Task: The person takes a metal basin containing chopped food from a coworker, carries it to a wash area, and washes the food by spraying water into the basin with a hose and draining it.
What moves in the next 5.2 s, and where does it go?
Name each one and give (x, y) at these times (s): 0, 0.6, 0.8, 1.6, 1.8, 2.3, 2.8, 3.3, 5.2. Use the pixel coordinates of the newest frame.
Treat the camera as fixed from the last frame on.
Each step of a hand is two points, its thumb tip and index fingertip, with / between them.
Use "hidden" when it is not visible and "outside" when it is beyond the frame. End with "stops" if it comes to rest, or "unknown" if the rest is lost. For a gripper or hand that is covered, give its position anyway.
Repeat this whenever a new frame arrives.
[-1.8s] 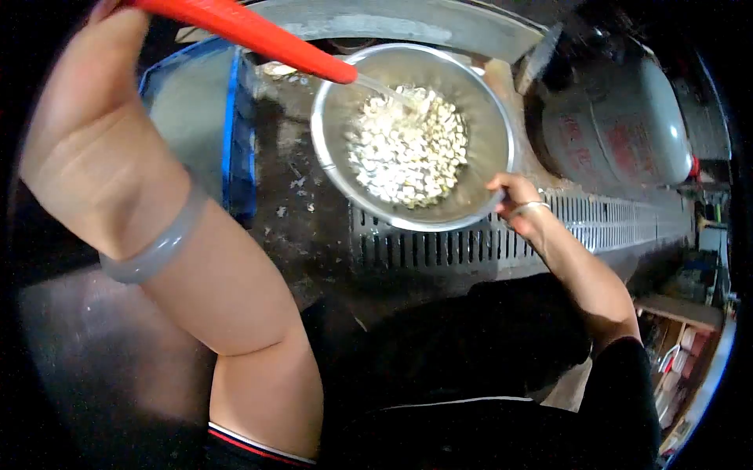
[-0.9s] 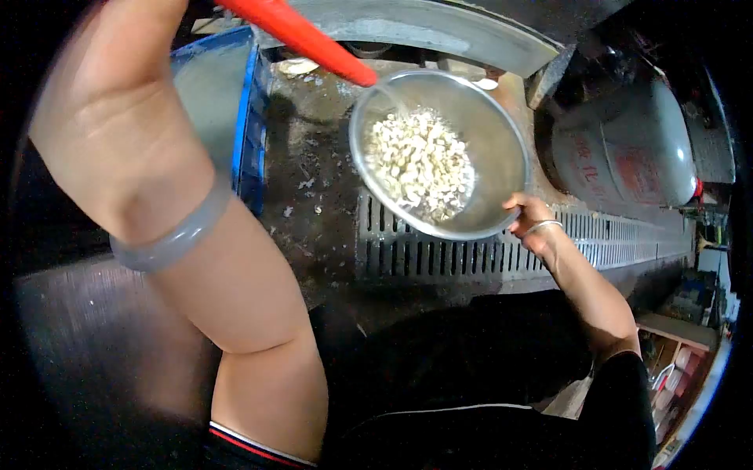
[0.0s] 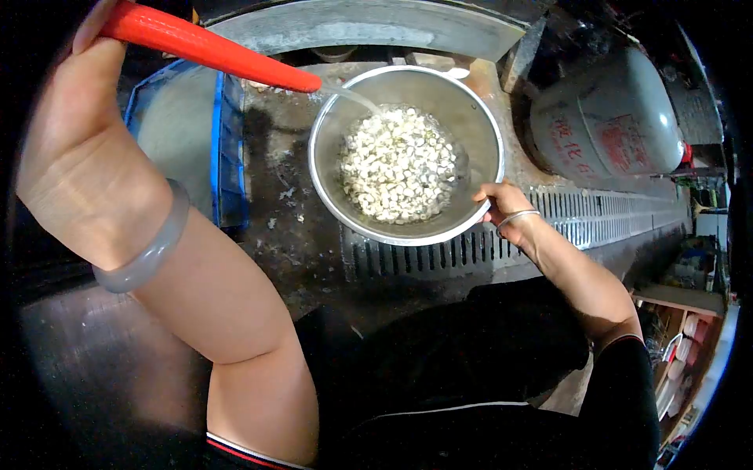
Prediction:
metal basin of chopped food: (406, 155) (412, 157) (415, 157) (420, 157) (421, 156) (422, 157) (423, 159) (431, 164) (474, 181)
red water hose: (212, 52) (210, 54) (208, 56) (194, 82) (191, 98) (197, 93) (197, 92) (186, 87) (191, 90)
right hand: (476, 192)/(475, 191) (481, 196)/(479, 191) (481, 195)/(479, 189) (483, 195)/(483, 188) (484, 194)/(483, 186) (484, 192)/(484, 188) (484, 194)/(484, 186) (489, 196)/(489, 189) (521, 200)/(522, 194)

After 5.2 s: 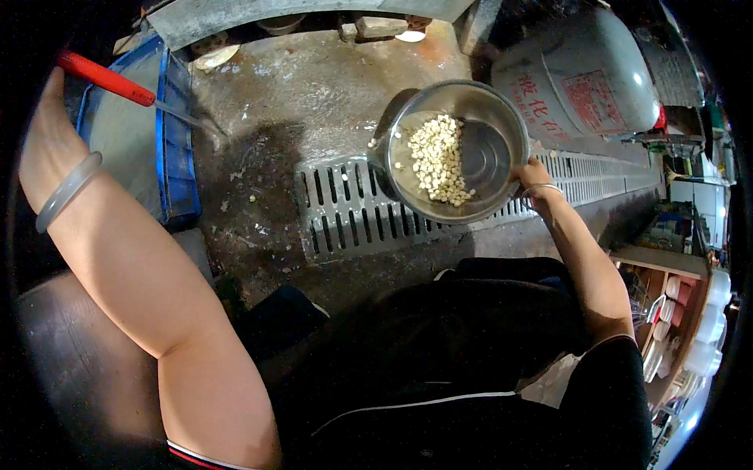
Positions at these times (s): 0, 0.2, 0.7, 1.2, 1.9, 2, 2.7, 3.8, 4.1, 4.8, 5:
metal basin of chopped food: (458, 152) (457, 150) (459, 148) (462, 149) (461, 148) (462, 149) (462, 150) (287, 88) stops
red water hose: (107, 79) (106, 82) (106, 86) (106, 89) (109, 91) (110, 91) (111, 95) (124, 31) (127, 17) (114, 31) (121, 25)
right hand: (512, 171)/(512, 165) (512, 168)/(511, 160) (512, 165)/(512, 157) (513, 167)/(511, 155) (513, 165)/(512, 151) (514, 165)/(513, 150) (515, 165)/(514, 137) (345, 109)/(344, 106) (374, 124)/(376, 124) (362, 80)/(363, 79) (344, 171)/(349, 156)

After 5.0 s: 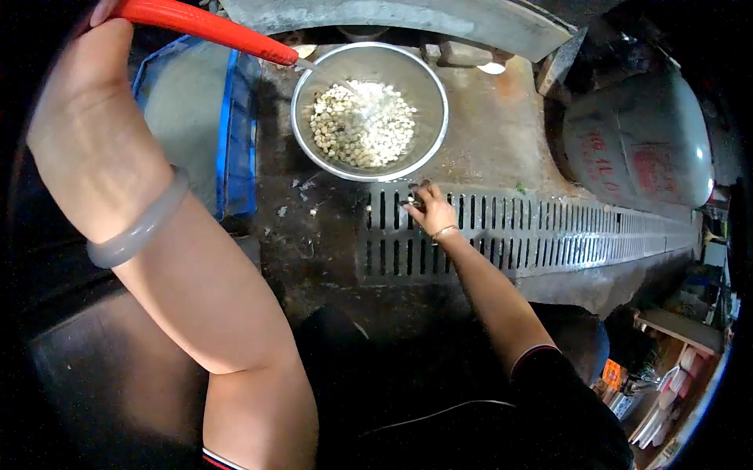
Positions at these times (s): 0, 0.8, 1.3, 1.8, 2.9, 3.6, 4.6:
metal basin of chopped food: (369, 112) (369, 112) (369, 112) (369, 112) (363, 118) (547, 203) hidden
red water hose: (209, 27) (218, 29) (231, 37) (236, 40) hidden hidden hidden
right hand: (412, 202)/(419, 188) (409, 129)/(413, 122) (376, 212)/(377, 201) (356, 211)/(359, 201) (421, 148)/(420, 155) (654, 307)/(644, 311) unknown

